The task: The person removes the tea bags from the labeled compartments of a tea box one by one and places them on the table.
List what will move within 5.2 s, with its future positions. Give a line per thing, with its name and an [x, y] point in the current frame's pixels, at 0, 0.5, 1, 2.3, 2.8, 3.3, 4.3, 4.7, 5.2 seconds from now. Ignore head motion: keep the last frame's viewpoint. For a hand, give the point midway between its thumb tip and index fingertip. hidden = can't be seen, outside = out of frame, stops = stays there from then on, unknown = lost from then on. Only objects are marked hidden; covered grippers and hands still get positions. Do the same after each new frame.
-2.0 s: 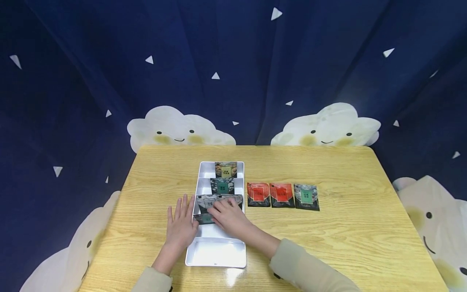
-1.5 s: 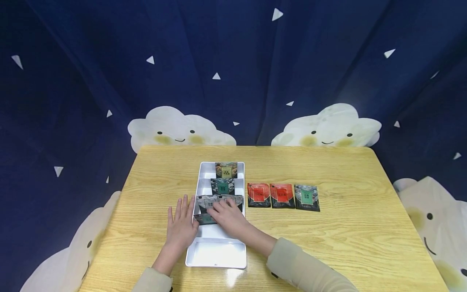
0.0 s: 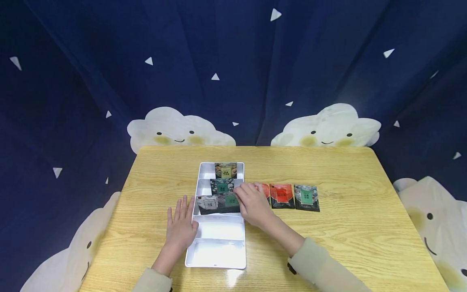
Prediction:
light green tea bag: [230, 202] [266, 187] [305, 184] [332, 200] stops
right hand: [238, 194] [273, 181] [314, 177] [338, 192] [336, 191] [336, 188] [303, 178] [268, 186] [236, 196]

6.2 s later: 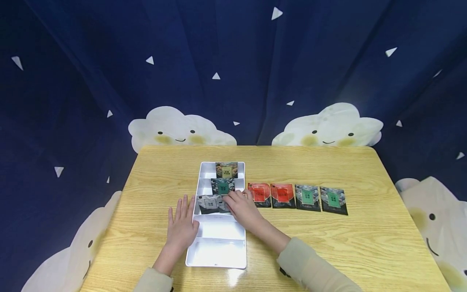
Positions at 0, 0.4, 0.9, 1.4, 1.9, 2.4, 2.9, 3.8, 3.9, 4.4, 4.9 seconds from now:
silver-gray tea bag: [231, 204] [230, 204] [231, 200] [252, 193] [261, 206] [261, 222] stops
right hand: [227, 202] [228, 203] [231, 192] [254, 181] [262, 195] [259, 209] [258, 211] [258, 209] [258, 208] [254, 196] [235, 191]

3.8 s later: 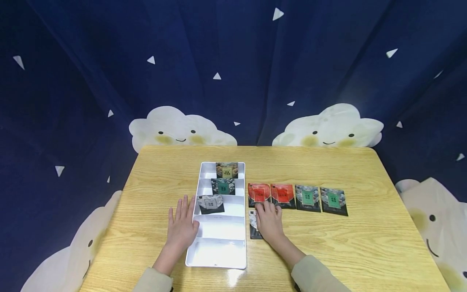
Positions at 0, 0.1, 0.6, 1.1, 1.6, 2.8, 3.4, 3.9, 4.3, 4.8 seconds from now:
silver-gray tea bag: [212, 204] [212, 204] [212, 204] [212, 204] [212, 204] [211, 203] [213, 202] [218, 195] [230, 189] [259, 193]
right hand: [258, 209] [258, 208] [254, 196] [235, 191] [216, 193] [208, 195] [212, 194] [217, 185] [231, 177] [262, 180]

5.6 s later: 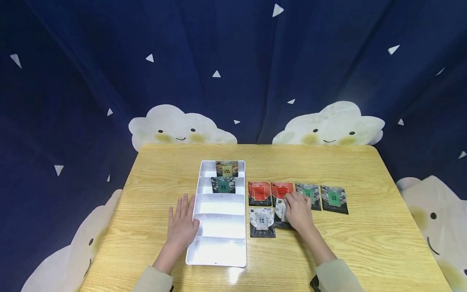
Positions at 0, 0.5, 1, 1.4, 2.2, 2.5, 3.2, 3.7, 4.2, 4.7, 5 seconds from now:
right hand: [286, 201] [286, 207] [284, 209] [284, 208] [279, 194] [266, 186] [233, 179] [222, 178] stops

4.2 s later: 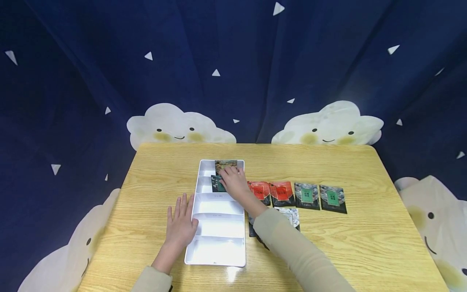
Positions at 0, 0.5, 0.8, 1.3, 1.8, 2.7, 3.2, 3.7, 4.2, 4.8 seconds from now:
dark teal tea bag: [223, 184] [223, 182] [223, 180] [224, 173] [237, 167] [288, 180] [307, 197] [316, 216] [315, 222] [313, 225]
right hand: [221, 177] [222, 176] [223, 175] [229, 171] [244, 160] [295, 172] [315, 190] [319, 203] [314, 209] [311, 211]

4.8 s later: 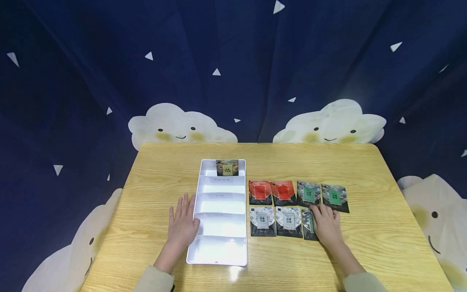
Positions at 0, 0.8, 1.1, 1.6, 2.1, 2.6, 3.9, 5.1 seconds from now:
yellow-brown tea bag: [228, 168] [228, 168] [228, 168] [228, 168] [228, 168] [228, 168] [228, 167] [233, 158]
right hand: [313, 211] [313, 210] [313, 208] [295, 184] [253, 170] [235, 163] [233, 161] [243, 150]

